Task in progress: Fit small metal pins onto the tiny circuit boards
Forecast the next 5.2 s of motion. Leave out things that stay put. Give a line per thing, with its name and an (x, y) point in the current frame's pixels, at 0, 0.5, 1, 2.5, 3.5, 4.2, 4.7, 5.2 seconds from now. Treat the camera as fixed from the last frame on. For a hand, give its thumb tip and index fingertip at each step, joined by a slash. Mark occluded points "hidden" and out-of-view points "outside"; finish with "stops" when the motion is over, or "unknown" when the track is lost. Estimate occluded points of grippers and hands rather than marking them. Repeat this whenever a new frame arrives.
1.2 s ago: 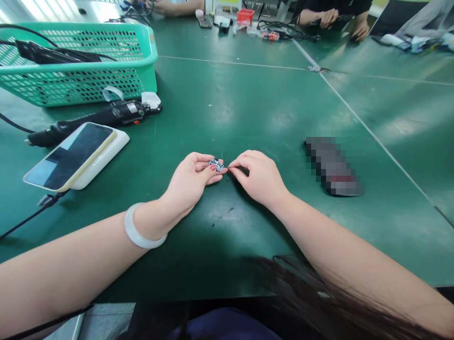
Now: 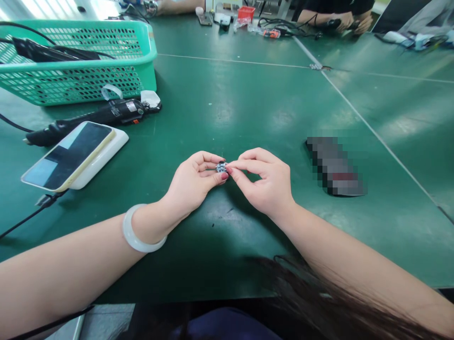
tiny blue circuit board: (221, 167) (219, 163) (221, 166) (233, 182) (212, 159) (222, 167) (223, 169) (223, 170)
left hand: (231, 174)/(222, 163) (224, 166)/(216, 160) (226, 171)/(217, 162) (240, 182)/(240, 181) (213, 157)/(213, 152) (231, 170)/(222, 162) (233, 174)/(224, 167) (234, 177)/(225, 169)
right hand: (233, 167)/(225, 170) (241, 161)/(233, 165) (238, 173)/(236, 178) (242, 175)/(237, 187) (232, 178)/(228, 178) (235, 171)/(233, 177) stops

